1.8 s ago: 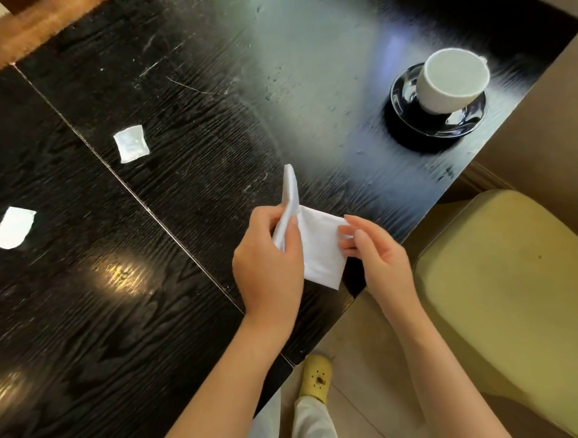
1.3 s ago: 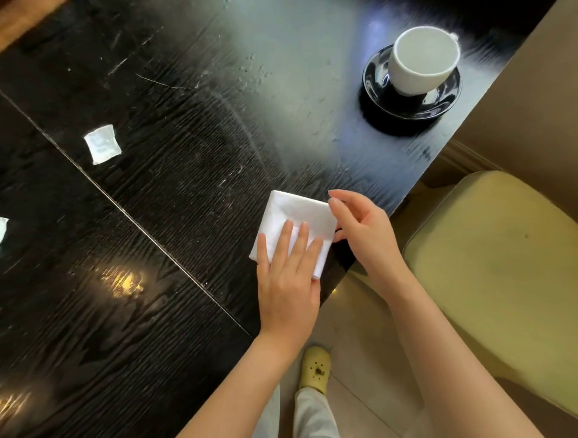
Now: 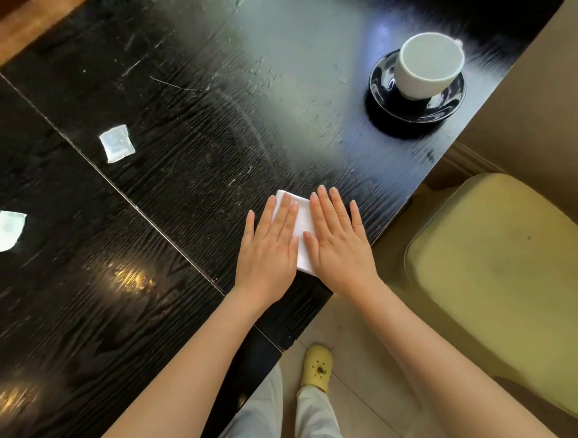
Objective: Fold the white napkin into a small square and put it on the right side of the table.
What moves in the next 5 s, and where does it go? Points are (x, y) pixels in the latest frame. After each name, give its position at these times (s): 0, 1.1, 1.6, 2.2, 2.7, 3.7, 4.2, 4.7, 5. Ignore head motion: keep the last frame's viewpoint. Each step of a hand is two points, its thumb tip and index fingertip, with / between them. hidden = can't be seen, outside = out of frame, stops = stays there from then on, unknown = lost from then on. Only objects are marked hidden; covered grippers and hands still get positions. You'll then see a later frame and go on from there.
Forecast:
white cloth napkin: (302, 233) (296, 235) (291, 228) (312, 247) (457, 143) (494, 18) (481, 37) (484, 28) (483, 27)
left hand: (294, 234)/(289, 201) (285, 218)/(282, 211) (262, 200)/(271, 219) (280, 208)/(289, 232) (436, 59)/(411, 110) outside (452, 23)/(465, 17) (447, 13)/outside outside
right hand: (306, 229)/(316, 193) (298, 181)/(311, 205) (313, 177)/(311, 211) (346, 203)/(331, 234) (562, 78)/(492, 127) (527, 24)/(520, 32) (502, 51)/(505, 48) (504, 45)/(516, 44) (522, 58)/(536, 45)

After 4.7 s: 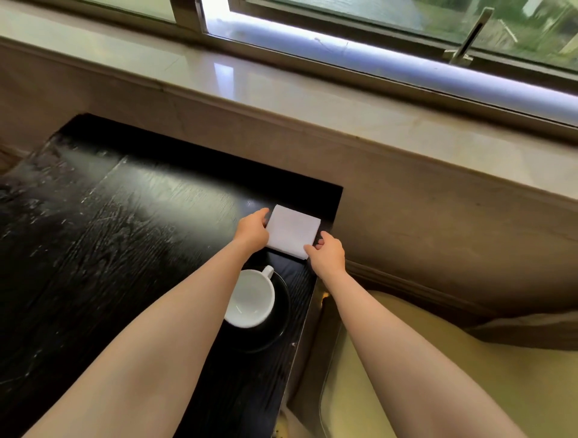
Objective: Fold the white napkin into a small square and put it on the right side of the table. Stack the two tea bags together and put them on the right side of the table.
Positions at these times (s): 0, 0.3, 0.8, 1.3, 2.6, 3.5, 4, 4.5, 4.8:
left hand: (259, 230)/(264, 210) (243, 237)/(247, 224) outside outside outside outside outside outside outside/(260, 434)
right hand: (309, 245)/(320, 235) (317, 274)/(328, 249) outside/(254, 380) outside outside outside outside outside (244, 418)/(233, 398)

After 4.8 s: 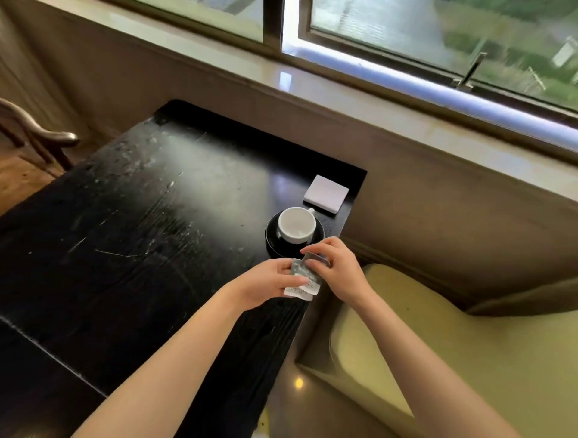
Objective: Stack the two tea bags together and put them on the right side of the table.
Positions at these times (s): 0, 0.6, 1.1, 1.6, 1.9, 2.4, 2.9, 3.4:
green and white tea bag: (311, 273) (285, 298) (276, 290) (272, 292) (273, 293) (272, 296) stops
green and white tea bag: (298, 284) (279, 303) hidden hidden hidden hidden hidden hidden
left hand: (308, 278)/(314, 272) (275, 302)/(278, 291) (272, 286)/(274, 279) (257, 288)/(260, 272) (259, 292)/(260, 273) (257, 294)/(261, 276) (256, 290)/(261, 277) (250, 290)/(257, 275)
right hand: (307, 259)/(301, 249) (283, 293)/(290, 281) (277, 303)/(281, 282) (272, 306)/(278, 281) (273, 309)/(282, 280) (272, 302)/(282, 284) (277, 308)/(283, 284) (277, 308)/(291, 281)

